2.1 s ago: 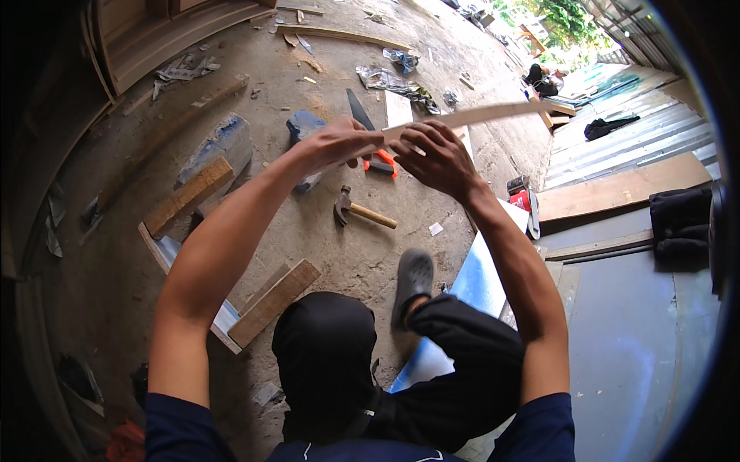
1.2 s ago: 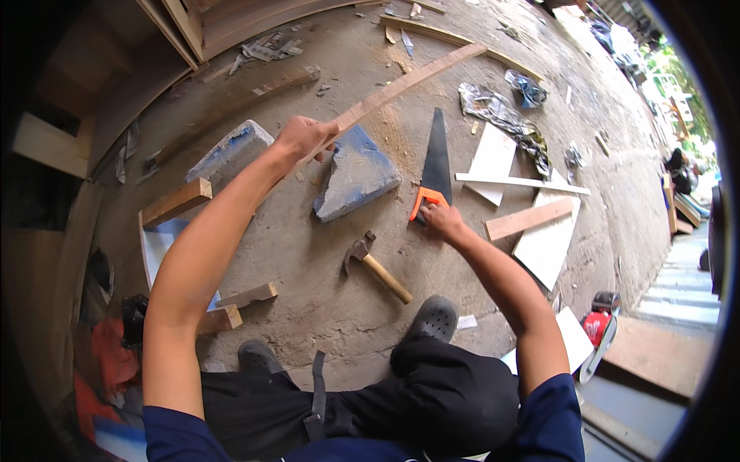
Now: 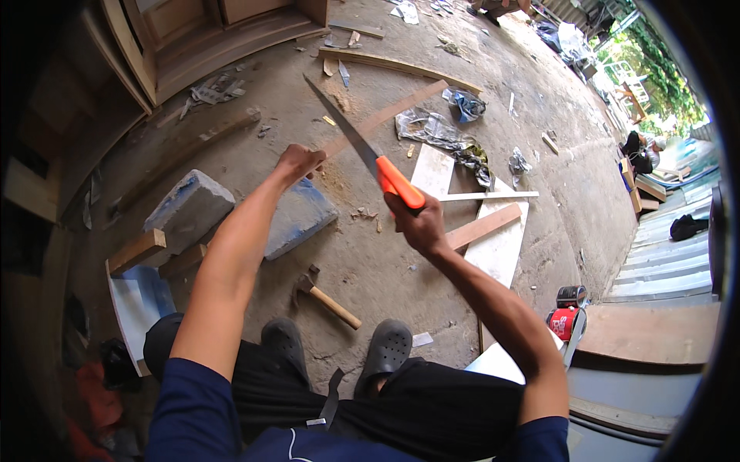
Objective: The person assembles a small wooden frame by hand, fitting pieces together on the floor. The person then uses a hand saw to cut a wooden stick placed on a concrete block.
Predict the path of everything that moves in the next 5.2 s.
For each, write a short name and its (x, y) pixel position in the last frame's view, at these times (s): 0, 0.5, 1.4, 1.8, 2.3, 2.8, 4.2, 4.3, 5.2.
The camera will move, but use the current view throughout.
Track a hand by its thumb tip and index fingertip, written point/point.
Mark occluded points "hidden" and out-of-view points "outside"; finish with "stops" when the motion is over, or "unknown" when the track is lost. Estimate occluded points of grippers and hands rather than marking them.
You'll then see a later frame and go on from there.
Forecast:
long thin wooden stick: (338, 146) (326, 154) (311, 160) (308, 171) (314, 169) (323, 163) (337, 193) (336, 195) (337, 201)
hand saw with orange handle: (368, 155) (315, 170) (329, 201) (328, 193) (311, 192) (319, 192) (357, 193) (357, 194) (392, 155)
left hand: (325, 155)/(319, 169) (306, 168)/(299, 181) (291, 172)/(285, 183) (294, 178)/(291, 187) (301, 176)/(293, 187) (313, 172)/(305, 184) (321, 188)/(314, 189) (320, 187)/(312, 190) (323, 184)/(316, 197)
right hand: (390, 199)/(393, 204) (334, 212)/(337, 217) (359, 246)/(367, 249) (352, 243)/(361, 248) (332, 240)/(341, 245) (337, 237)/(345, 239) (367, 249)/(372, 253) (366, 249)/(371, 252) (423, 223)/(418, 242)

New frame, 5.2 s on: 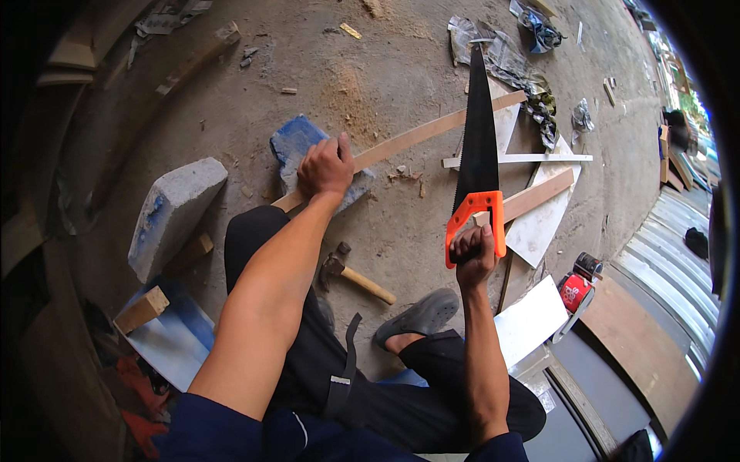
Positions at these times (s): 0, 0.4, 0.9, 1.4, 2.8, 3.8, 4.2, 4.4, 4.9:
hand saw with orange handle: (479, 162) (396, 169) (386, 168) (386, 169) (391, 175) (374, 187) (377, 185) (378, 180) (375, 186)
left hand: (346, 136)/(337, 151) (346, 152)/(340, 155) (352, 168)/(337, 159) (354, 171)/(346, 157) (360, 172)/(352, 160) (351, 161)/(345, 155) (348, 161)/(334, 138) (335, 139)/(316, 124) (329, 138)/(319, 131)
right hand: (486, 227)/(475, 247) (411, 235)/(413, 242) (399, 230)/(401, 227) (392, 231)/(397, 234) (407, 238)/(412, 240) (388, 251)/(393, 247) (392, 243)/(394, 242) (395, 239)/(397, 239) (388, 249)/(391, 246)

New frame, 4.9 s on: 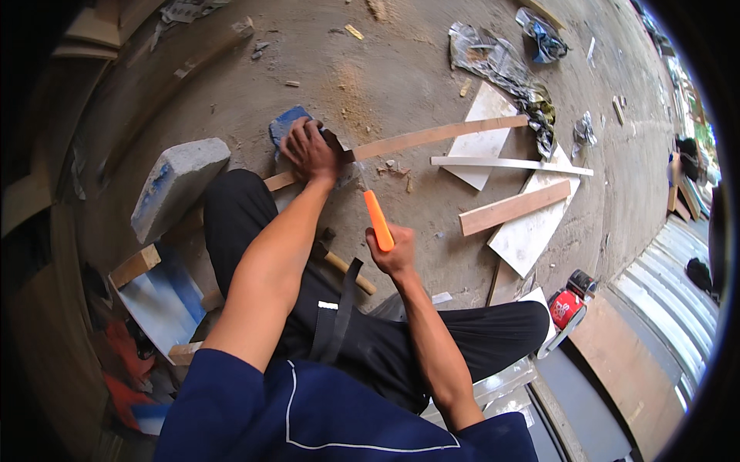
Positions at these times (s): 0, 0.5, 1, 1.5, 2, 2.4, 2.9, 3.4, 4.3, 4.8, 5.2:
long thin wooden stick: (362, 152) (361, 145) (353, 140) (353, 138) (353, 137) (355, 140) (356, 147) (354, 140) stops
hand saw with orange handle: (361, 176) (359, 172) (355, 168) (350, 160) (352, 162) (355, 167) (355, 170) (356, 166) (355, 164) (361, 175) (361, 174)
left hand: (325, 129)/(316, 122) (322, 125)/(309, 118) (334, 141)/(330, 134) (332, 143)/(323, 136) (332, 144)/(325, 139) (332, 155)/(324, 143) (335, 153)/(332, 147) (338, 147)/(332, 143) (335, 150)/(330, 140) stops

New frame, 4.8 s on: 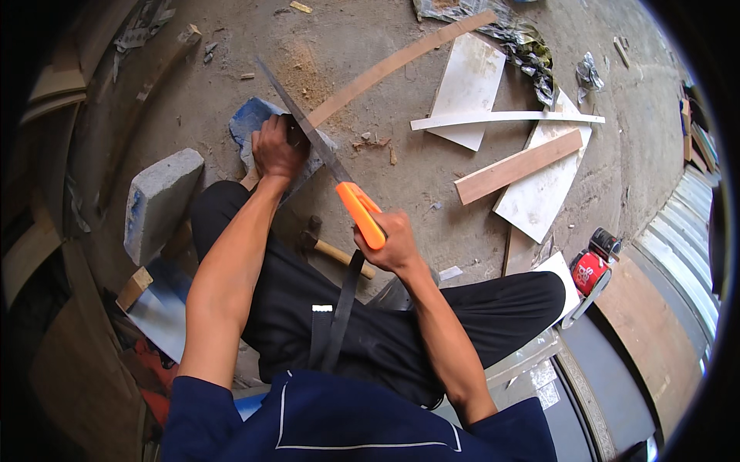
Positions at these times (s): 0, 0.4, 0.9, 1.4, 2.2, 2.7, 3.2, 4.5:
left hand: (300, 130)/(293, 124) (300, 130)/(294, 125) (300, 128)/(294, 124) (300, 128)/(294, 126) (303, 130)/(296, 127) (300, 128)/(291, 123) (289, 119)/(284, 124) (300, 128)/(292, 128)
right hand: (358, 233)/(362, 230) (354, 225)/(359, 221) (351, 223)/(357, 217) (349, 226)/(355, 223) (344, 221)/(349, 215) (355, 238)/(362, 232) (366, 246)/(369, 238) (350, 219)/(354, 217)

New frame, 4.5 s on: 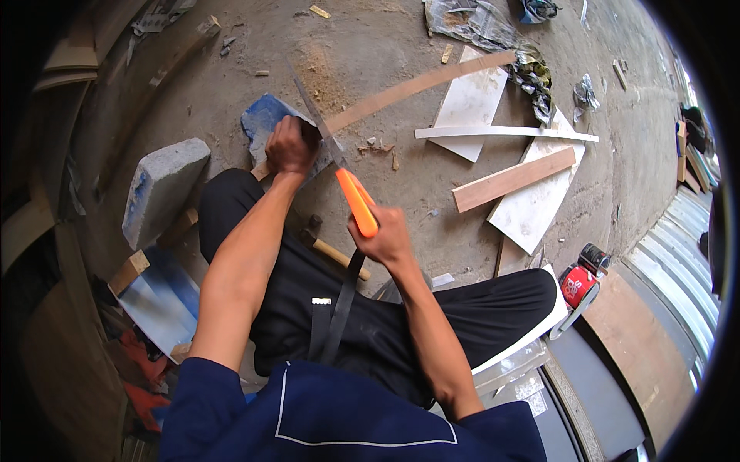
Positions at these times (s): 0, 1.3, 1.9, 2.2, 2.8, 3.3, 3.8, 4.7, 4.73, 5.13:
long thin wooden stick: (335, 124) (328, 116) (325, 118) (322, 120) (325, 115) (324, 114) (323, 113) (332, 120) (335, 119) (351, 116)
hand saw with orange handle: (334, 150) (334, 158) (341, 170) (335, 160) (336, 154) (339, 160) (340, 154) (351, 167) (348, 161) (342, 129)
left hand: (308, 128)/(301, 127) (296, 121)/(292, 126) (298, 122)/(292, 127) (298, 123)/(294, 127) (296, 121)/(292, 124) (298, 120)/(294, 124) (296, 119)/(290, 122) (305, 125)/(301, 128) (306, 126)/(302, 128) (315, 123)/(312, 123)
right hand: (352, 217)/(356, 216) (350, 233)/(359, 231) (349, 233)/(355, 222) (349, 226)/(355, 220) (362, 229)/(369, 225) (358, 224)/(365, 218) (361, 223)/(370, 219) (365, 226)/(370, 223) (365, 225)/(370, 221) (365, 193)/(373, 196)

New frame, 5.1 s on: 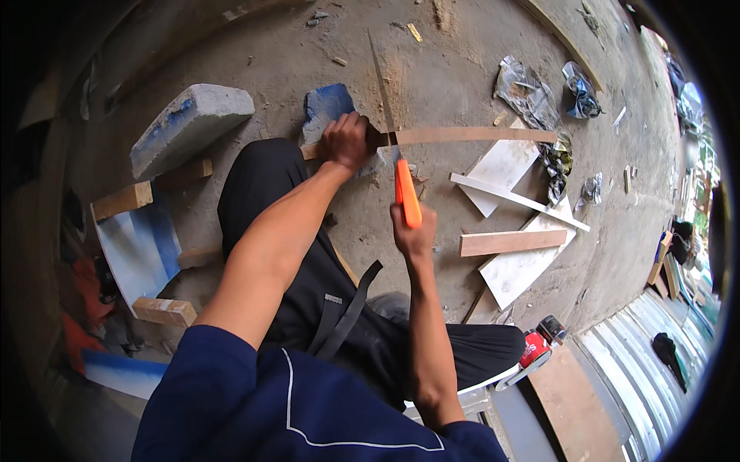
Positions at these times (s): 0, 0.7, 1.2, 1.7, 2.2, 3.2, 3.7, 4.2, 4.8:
long thin wooden stick: (401, 137) (400, 137) (394, 135) (390, 133) (388, 135) (385, 131) stops
hand saw with orange handle: (395, 147) (393, 148) (394, 173) (394, 183) (387, 148) (388, 162) (385, 157) (386, 182) (384, 168)
left hand: (366, 130)/(364, 129) (366, 131)/(362, 132) (361, 128)/(356, 129) (361, 131)/(356, 131) (359, 131)/(356, 129) (361, 122)/(353, 125) (354, 121)/(347, 125) stops
right hand: (395, 211)/(400, 216) (390, 215)/(395, 220) (391, 242)/(396, 247) (389, 248)/(391, 246) (382, 215)/(385, 210) (382, 227)/(387, 226) (376, 223)/(381, 222) (379, 257)/(384, 255) (376, 242)/(380, 239)

